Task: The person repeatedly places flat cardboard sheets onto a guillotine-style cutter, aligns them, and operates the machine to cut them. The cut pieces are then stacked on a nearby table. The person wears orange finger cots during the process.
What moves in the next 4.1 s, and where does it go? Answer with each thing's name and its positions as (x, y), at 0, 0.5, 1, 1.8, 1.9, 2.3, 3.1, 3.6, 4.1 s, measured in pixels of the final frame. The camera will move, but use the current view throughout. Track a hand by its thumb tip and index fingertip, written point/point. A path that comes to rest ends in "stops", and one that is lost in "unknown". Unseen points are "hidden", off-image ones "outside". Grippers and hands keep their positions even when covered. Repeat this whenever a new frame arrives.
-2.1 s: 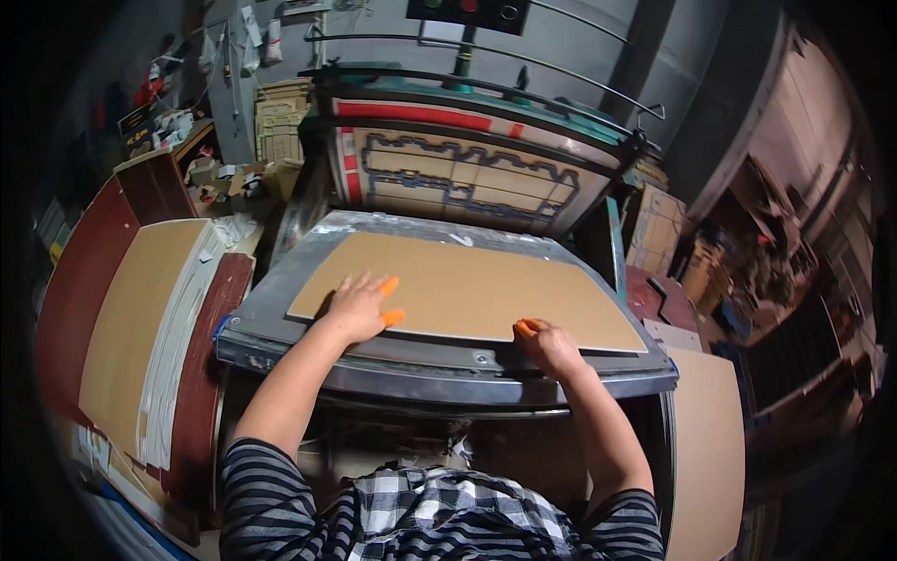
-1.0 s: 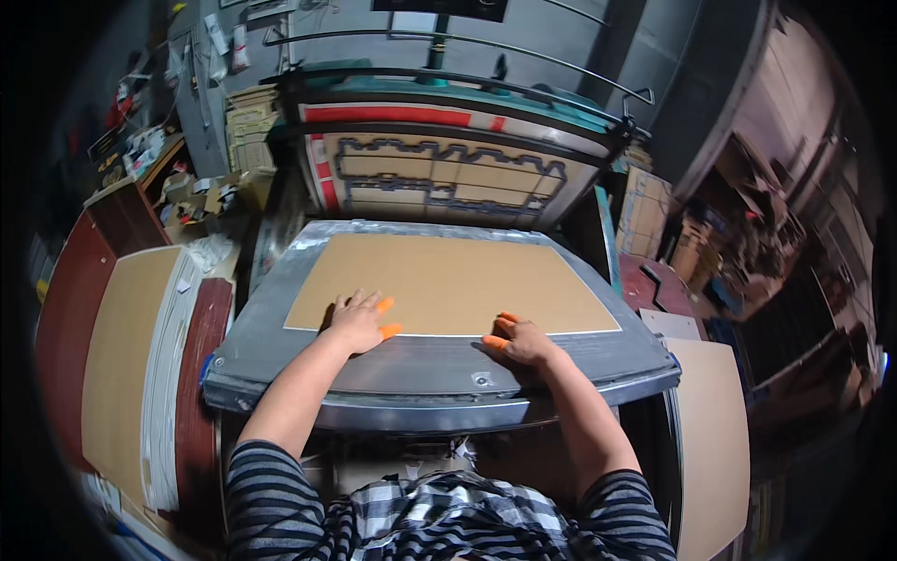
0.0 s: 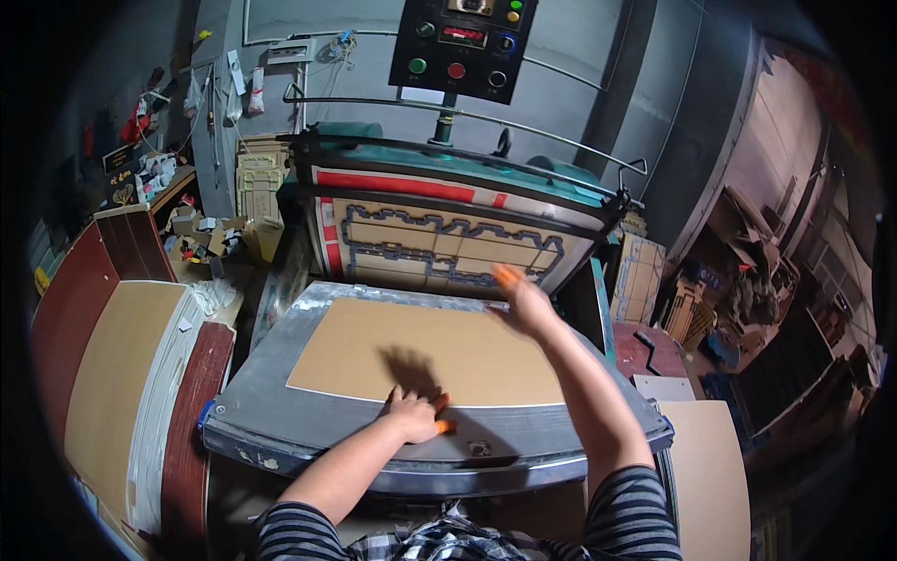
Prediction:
brown cardboard sheet: (432, 352) (432, 352) (432, 352) hidden hidden hidden (463, 386) (484, 448) (349, 381)
hinged steel press platen: (435, 379) (435, 379) (447, 353) (439, 376) stops
left hand: (455, 425)/(442, 396) (465, 429)/(453, 399) (454, 343)/(447, 332) (504, 492)/(509, 474) (507, 502)/(511, 484) (524, 528)/(516, 492) (405, 417)/(390, 389) (371, 487)/(385, 456) (209, 313)/(236, 306)
right hand: (488, 309)/(496, 270) (504, 117)/(512, 75) (577, 226)/(588, 161) (653, 520)/(661, 514) (626, 511)/(635, 503) (536, 505)/(540, 494) (504, 420)/(517, 397) (607, 479)/(603, 463) (575, 442)/(562, 422)

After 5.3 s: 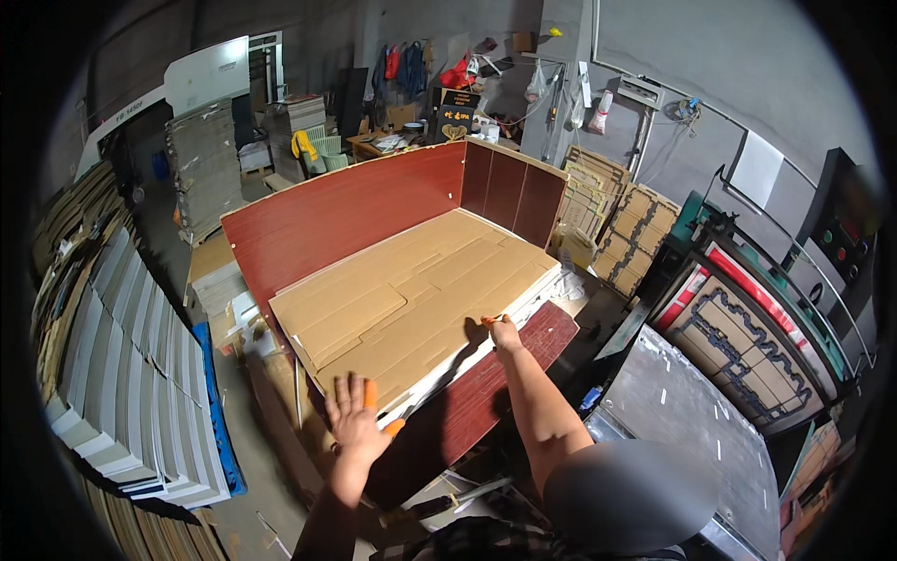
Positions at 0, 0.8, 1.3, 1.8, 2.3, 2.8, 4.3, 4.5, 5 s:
brown cardboard sheet: hidden hidden hidden hidden hidden (822, 463) (758, 445) (758, 425) (758, 425)
left hand: (393, 419)/(367, 381) (369, 358)/(347, 337) (715, 425)/(735, 397) (737, 469)/(757, 444) (725, 477)/(746, 455) (769, 471)/(786, 451) (705, 496)/(705, 469) (701, 500)/(699, 473) (712, 502)/(710, 475)
right hand: (482, 317)/(490, 312) (643, 560)/(647, 553) unknown

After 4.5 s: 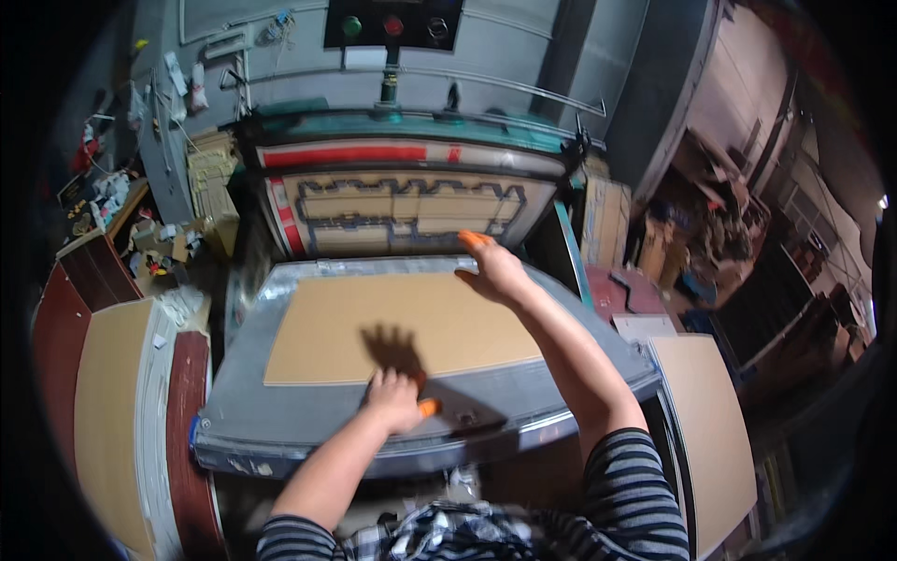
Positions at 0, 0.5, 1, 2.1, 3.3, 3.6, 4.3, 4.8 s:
brown cardboard sheet: (413, 325) (413, 325) (413, 325) hidden (393, 423) (324, 426) (103, 440) (107, 428)
hinged steel press platen: (416, 353) (416, 353) (404, 312) (405, 350) stops
left hand: (437, 407)/(415, 377) (451, 403)/(427, 372) (430, 314)/(416, 306) (440, 389)/(435, 374) (339, 512)/(334, 484) (192, 472)/(193, 463) (135, 530)/(121, 517) (153, 505)/(138, 496)
right hand: (457, 275)/(462, 236) (451, 65)/(447, 29) (518, 306)/(508, 245) (554, 435)/(559, 416) (509, 480)/(497, 419) (445, 473)/(420, 443) (144, 443)/(131, 428) (418, 513)/(407, 499)

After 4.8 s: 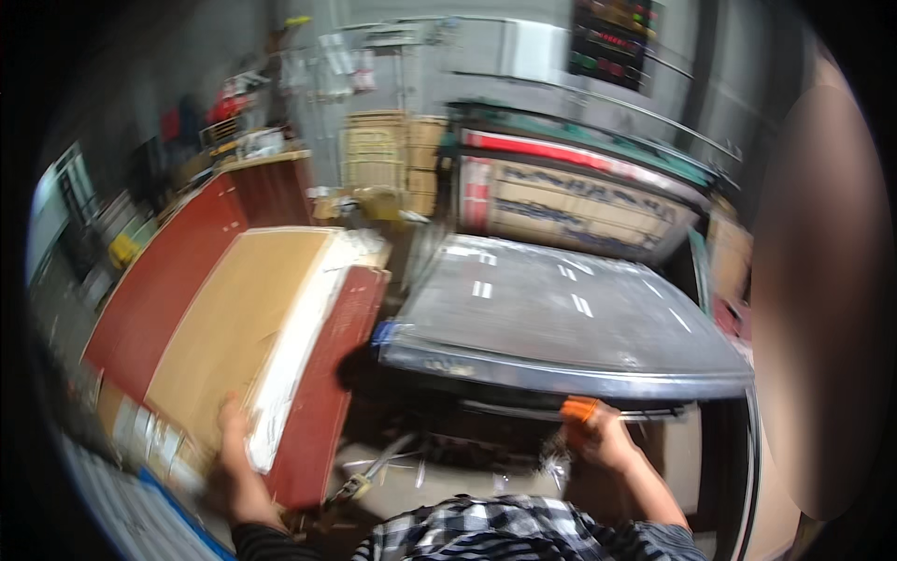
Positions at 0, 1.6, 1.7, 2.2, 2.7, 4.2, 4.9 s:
brown cardboard sheet: hidden (655, 303) (641, 305) (595, 285) (602, 285) hidden hidden
hinged steel press platen: (561, 309) (561, 309) (561, 309) (561, 309) (561, 309) (588, 249) (562, 314)
left hand: (254, 408)/(238, 396) (593, 328)/(583, 297) (579, 331)/(565, 303) (538, 324)/(520, 308) (601, 355)/(586, 330) (624, 205)/(620, 189) (617, 312)/(619, 302)
right hand: (574, 431)/(571, 414) (669, 350)/(666, 337) (659, 352)/(657, 342) (618, 343)/(626, 329) (610, 338)/(618, 326) (743, 343)/(748, 308) (698, 399)/(704, 385)

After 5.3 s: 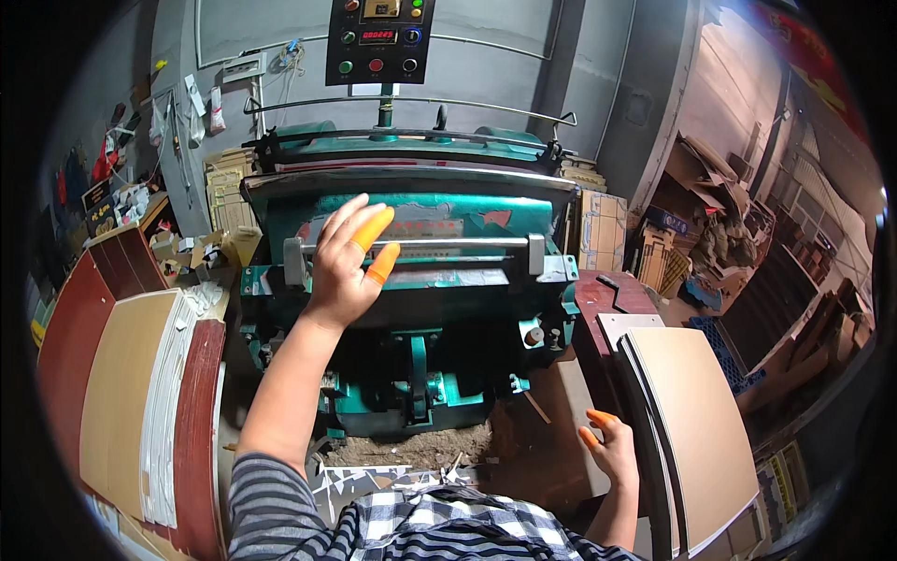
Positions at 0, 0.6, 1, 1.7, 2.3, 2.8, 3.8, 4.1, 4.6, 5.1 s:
brown cardboard sheet: hidden (411, 309) (370, 381) (68, 418) (82, 411) (126, 361) stops
brown cardboard sheet: (698, 421) (698, 421) (698, 421) (698, 421) (698, 421) (698, 421) (724, 355) (496, 295) (401, 332) (409, 320)
left hand: (395, 244)/(390, 214) (360, 326)/(339, 300) (321, 458)/(321, 431) unknown
right hand: (581, 431)/(591, 412) (591, 438)/(597, 421) (482, 447)/(476, 389) (165, 380)/(140, 367) (266, 491)/(257, 480) (445, 452)/(438, 431) (737, 381)/(741, 382) (593, 367)/(591, 353) (485, 392)/(492, 366) (477, 379)/(501, 359)

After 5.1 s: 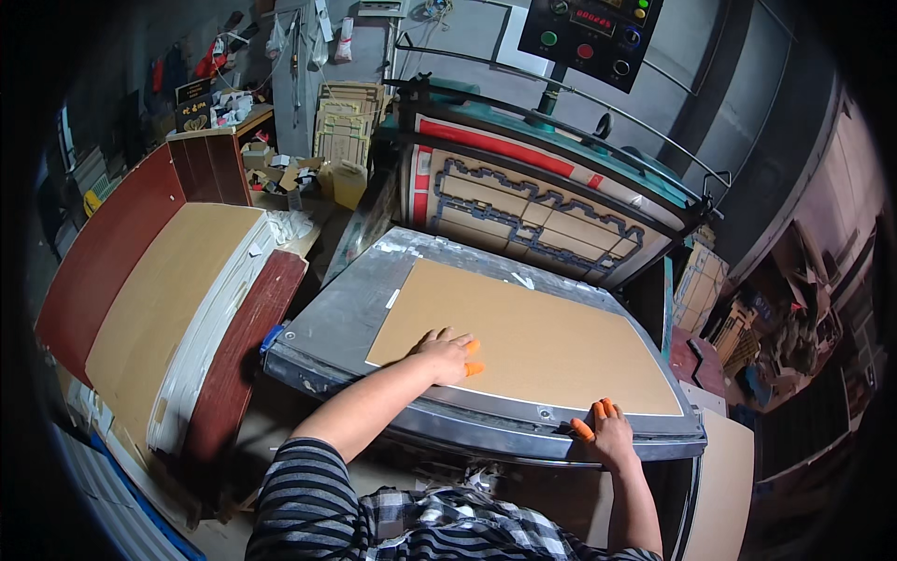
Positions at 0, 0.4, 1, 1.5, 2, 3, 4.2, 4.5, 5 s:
brown cardboard sheet: (526, 337) (522, 316) (529, 320) (514, 311) (514, 311) hidden (543, 325) (522, 378) (419, 360)
left hand: (473, 366)/(468, 348) (465, 337)/(455, 319) (525, 396)/(514, 361) (530, 399)/(518, 366) (538, 399)/(522, 370) (524, 431)/(531, 423) (501, 315)/(491, 277) (462, 456)/(454, 399) (309, 342)/(311, 341)
right hand: (572, 423)/(598, 408) (546, 383)/(572, 370) (576, 333)/(590, 326) (592, 120)/(603, 78) (632, 99)/(634, 64) (579, 508)/(585, 497) (607, 532)/(619, 519) (597, 496)/(614, 472) (532, 417)/(525, 398)

